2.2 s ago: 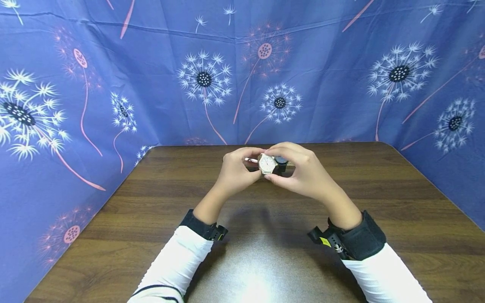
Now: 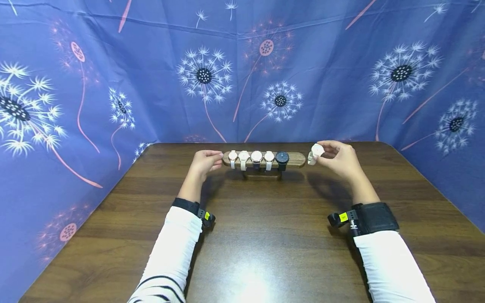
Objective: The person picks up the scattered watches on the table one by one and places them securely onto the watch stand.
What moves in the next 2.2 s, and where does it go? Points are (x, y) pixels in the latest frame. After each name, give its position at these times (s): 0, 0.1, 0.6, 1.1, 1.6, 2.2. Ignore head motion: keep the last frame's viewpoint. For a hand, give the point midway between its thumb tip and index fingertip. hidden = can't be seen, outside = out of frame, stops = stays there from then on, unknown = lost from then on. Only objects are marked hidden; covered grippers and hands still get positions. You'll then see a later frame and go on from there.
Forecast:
white-faced watch with a cream strap: (317, 151) (314, 153) (305, 158) (301, 158) (298, 158) (296, 158)
right hand: (322, 151) (320, 152) (310, 158) (305, 157) (303, 157) (301, 158)

